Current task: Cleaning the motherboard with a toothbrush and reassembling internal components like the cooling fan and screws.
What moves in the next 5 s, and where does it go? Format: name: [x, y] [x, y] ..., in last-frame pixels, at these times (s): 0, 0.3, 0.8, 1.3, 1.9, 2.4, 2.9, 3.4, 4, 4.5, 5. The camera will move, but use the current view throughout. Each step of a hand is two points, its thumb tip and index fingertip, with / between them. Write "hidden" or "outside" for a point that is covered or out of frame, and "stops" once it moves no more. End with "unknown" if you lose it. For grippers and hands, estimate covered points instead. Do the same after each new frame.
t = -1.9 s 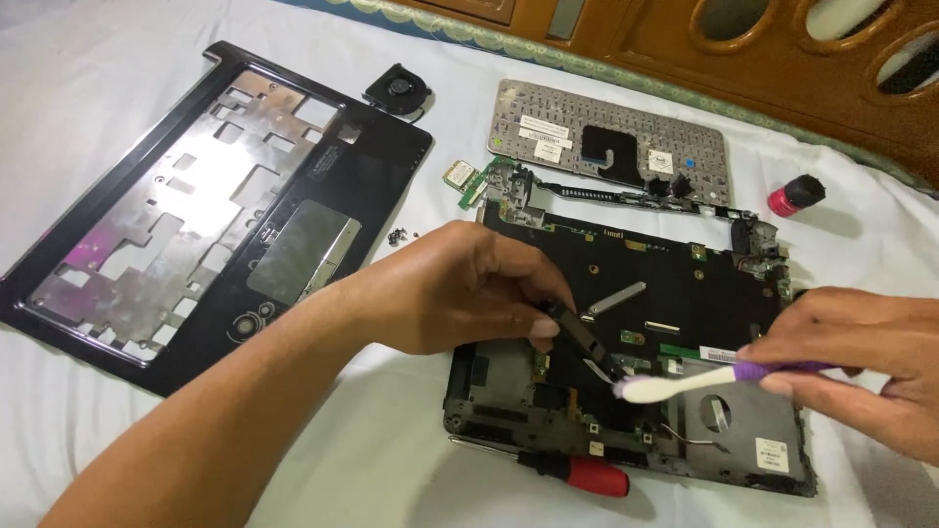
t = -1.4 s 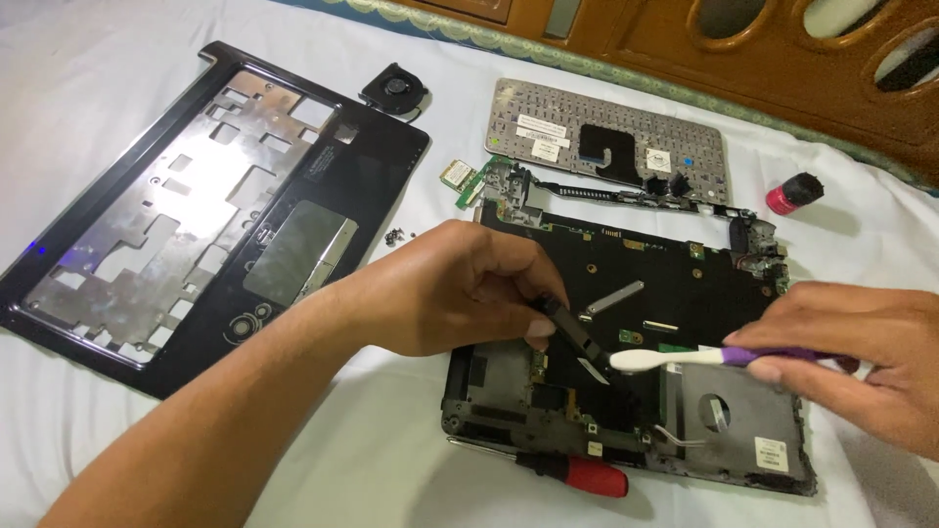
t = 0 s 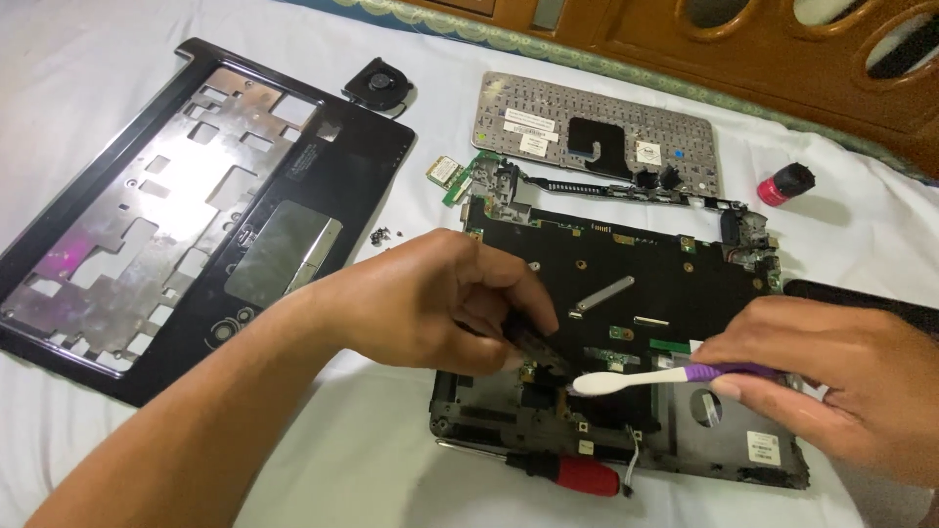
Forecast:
white and purple toothbrush: [687, 374] [727, 384] [727, 391] [699, 368] [653, 441] [649, 430] [659, 422] [666, 411] [617, 420] [705, 303] [689, 315]
long black laptop speaker bar with wires: [550, 356] [562, 354] [563, 350] [565, 354] [575, 361] [584, 359] [590, 350] [595, 338] [599, 301] [540, 393] [540, 371]
left hand: [508, 362]/[553, 332] [527, 347]/[543, 326] [526, 340]/[540, 320] [524, 342]/[554, 318] [533, 352]/[567, 319] [535, 330]/[562, 298] [409, 211]/[427, 212] [400, 183]/[429, 180] [577, 305]/[537, 321] [574, 317]/[579, 325] [580, 348]/[588, 332]
right hand: [723, 384]/[691, 360] [762, 389]/[728, 363] [765, 393]/[738, 366] [736, 379]/[706, 347] [654, 438]/[642, 393] [666, 425]/[655, 398] [658, 410]/[661, 397] [666, 401]/[664, 378] [620, 385]/[641, 362] [716, 315]/[713, 288] [687, 345]/[707, 295]

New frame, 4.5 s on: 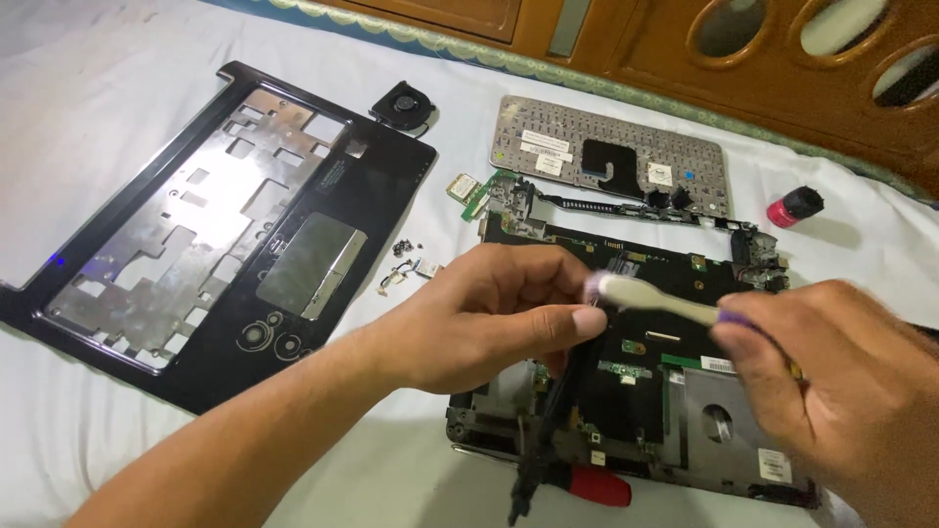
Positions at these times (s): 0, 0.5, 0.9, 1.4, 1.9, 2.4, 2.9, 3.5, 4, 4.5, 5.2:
white and purple toothbrush: [716, 315] [700, 326] [731, 319] [727, 318] [657, 357] [673, 340] [650, 409] [654, 384] [631, 410] [630, 418] [620, 418]
long black laptop speaker bar with wires: [559, 393] [559, 373] [557, 367] [543, 366] [526, 347] [536, 345] [538, 341] [535, 334] [520, 325] [514, 322] [503, 322]
left hand: [593, 322]/[596, 331] [597, 352]/[604, 338] [592, 356]/[597, 354] [590, 319]/[591, 356] [578, 266]/[605, 319] [569, 253]/[569, 308] [571, 254]/[510, 317] [564, 245]/[491, 300] [562, 243]/[524, 276] [566, 237]/[510, 272] [569, 264]/[554, 250]
right hand: [726, 326]/[723, 301] [699, 355]/[718, 308] [742, 329]/[738, 304] [736, 330]/[739, 309] [661, 375]/[683, 361] [675, 351]/[686, 330] [657, 427]/[665, 391] [655, 401]/[670, 368] [642, 426]/[661, 400] [639, 434]/[653, 398] [633, 438]/[643, 404]

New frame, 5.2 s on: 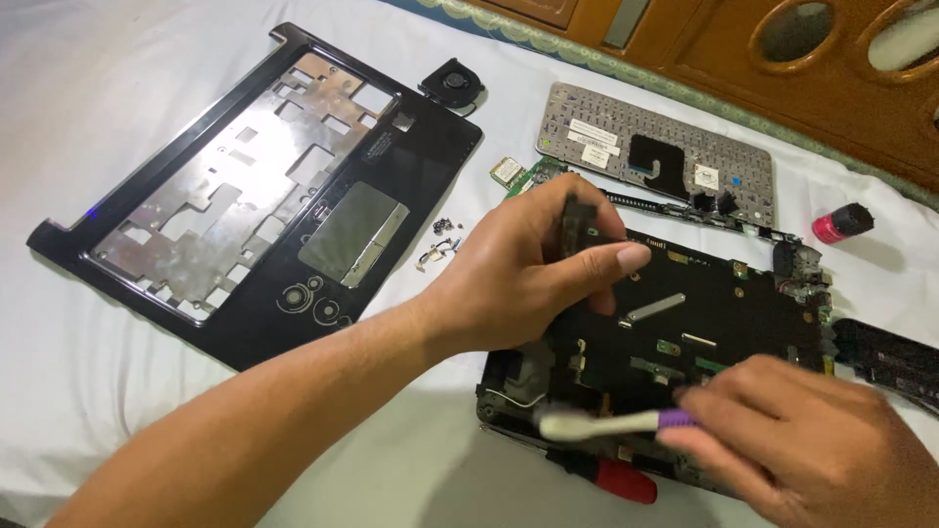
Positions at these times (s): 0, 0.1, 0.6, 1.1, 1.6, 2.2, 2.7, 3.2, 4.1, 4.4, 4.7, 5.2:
white and purple toothbrush: [657, 419] [650, 433] [652, 423] [645, 415] [667, 400] [676, 384] [657, 385] [646, 412] [683, 402] [663, 415] [687, 381] [703, 380]
long black laptop speaker bar with wires: [558, 311] [557, 306] [550, 299] [559, 303] [567, 283] [555, 278] [561, 300] [564, 310] [566, 327] [562, 321] [569, 333] [570, 354]
left hand: [635, 258]/[616, 243] [625, 240]/[599, 236] [618, 198]/[560, 283] [614, 192]/[575, 257] [580, 171]/[586, 217] [605, 193]/[542, 220] [628, 231]/[551, 240] [631, 235]/[554, 248] [644, 259]/[571, 266] [634, 236]/[579, 269] [646, 257]/[586, 286] [643, 265]/[632, 317]
right hand: [670, 441]/[682, 408] [663, 452]/[672, 418] [667, 441]/[688, 409] [663, 432]/[674, 403] [683, 415]/[693, 380] [689, 400]/[711, 363] [674, 406]/[685, 372] [665, 428]/[681, 403] [707, 425]/[704, 379] [682, 427]/[690, 400] [705, 400]/[714, 372] [725, 408]/[733, 367]

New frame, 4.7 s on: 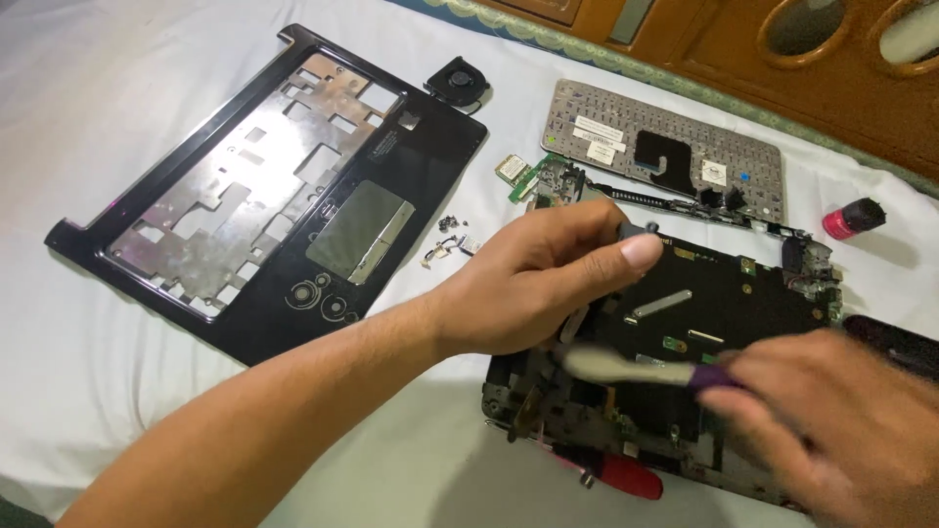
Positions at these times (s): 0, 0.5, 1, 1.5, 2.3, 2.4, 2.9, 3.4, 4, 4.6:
white and purple toothbrush: [693, 375] [708, 375] [783, 319] [797, 339] [793, 316] [763, 334] [775, 340] [807, 313] [852, 307] [782, 345]
long black laptop speaker bar with wires: [572, 326] [574, 347] [604, 350] [619, 350] [642, 356] [647, 354] [646, 358] [643, 351] [646, 355] [658, 329]
left hand: [648, 250]/[589, 279] [646, 258]/[636, 310] [663, 372]/[700, 292] [660, 348]/[707, 280] [660, 379]/[719, 259] [660, 372]/[722, 248] [659, 381]/[729, 264] [649, 366]/[707, 235] [645, 363]/[719, 256] [636, 360]/[721, 231]
right hand: [710, 395]/[719, 366] [730, 403]/[739, 362] [795, 346]/[808, 317] [801, 368]/[805, 375] [806, 335]/[831, 305] [782, 367]/[802, 320] [794, 368]/[823, 333] [816, 342]/[848, 310] [875, 335]/[894, 300] [798, 367]/[819, 337]

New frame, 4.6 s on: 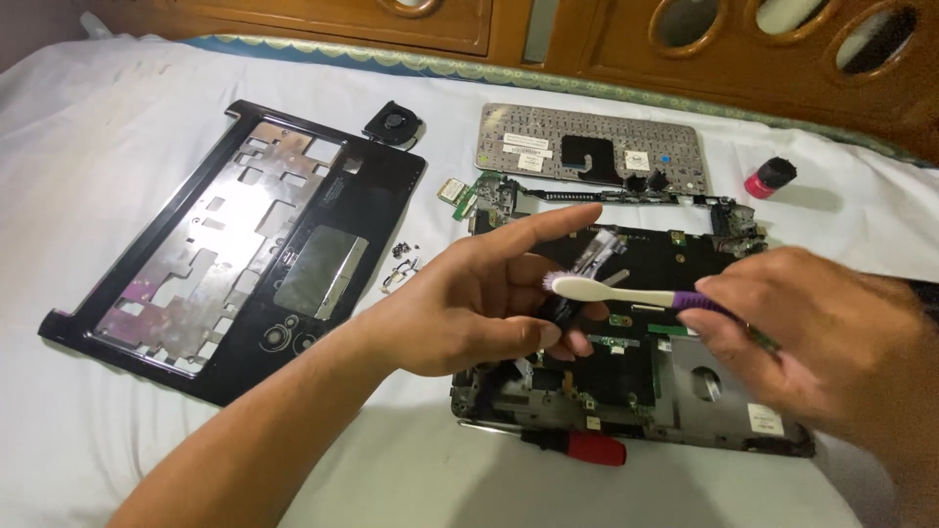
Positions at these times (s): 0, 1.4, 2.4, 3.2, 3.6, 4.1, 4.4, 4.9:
white and purple toothbrush: [673, 299] [779, 402] [696, 205] [718, 239] [690, 260] [697, 271] [735, 231] [746, 192]
long black laptop speaker bar with wires: [558, 305] [697, 362] [582, 199] [565, 250] [564, 270] [557, 275] [573, 225] [655, 176]
left hand: [544, 335]/[592, 213] [680, 420]/[725, 324] [573, 219]/[611, 204] [578, 271]/[631, 261] [580, 290]/[591, 314] [613, 268]/[628, 302] [487, 290]/[656, 221] [618, 166]/[640, 154]
right hand: [688, 315]/[701, 287] [805, 424]/[822, 409] [718, 215]/[707, 203] [738, 238]/[730, 216] [709, 265]/[694, 233] [717, 276]/[708, 239] [756, 234]/[739, 212] [773, 194]/[745, 190]

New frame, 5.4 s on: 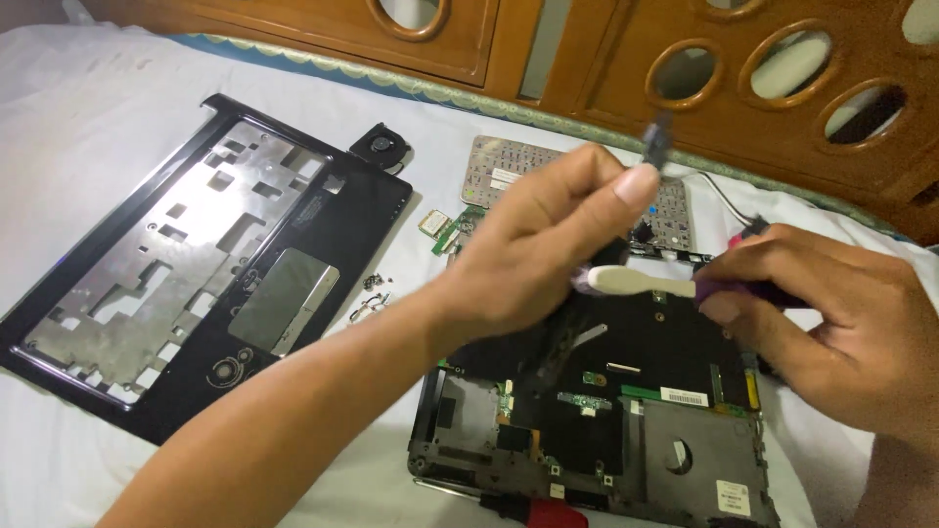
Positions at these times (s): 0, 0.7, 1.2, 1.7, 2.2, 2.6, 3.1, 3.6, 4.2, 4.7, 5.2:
white and purple toothbrush: [695, 289] [679, 294] [697, 294] [730, 298] [730, 298] [773, 239] [765, 262] [786, 222] [872, 365] [848, 433] [857, 436]
long black laptop speaker bar with wires: [596, 267] [582, 256] [587, 261] [589, 256] [594, 264] [598, 280] [598, 275] [602, 280] [653, 308] [623, 365] [619, 377]
left hand: [642, 190]/[619, 229] [611, 165]/[575, 227] [612, 177]/[575, 228] [613, 179]/[579, 228] [625, 192]/[587, 232] [631, 198]/[577, 246] [629, 193]/[576, 243] [638, 216]/[607, 252] [670, 301]/[644, 309] [639, 372]/[612, 364] [636, 367]/[619, 358]
right hand: [707, 294]/[699, 290] [681, 304]/[685, 292] [703, 299]/[709, 296] [743, 315]/[739, 302] [748, 310]/[752, 292] [793, 260]/[796, 237] [775, 284]/[774, 257] [802, 243]/[807, 221] [904, 391]/[890, 365] [889, 452]/[892, 439] [915, 423]/[913, 397]

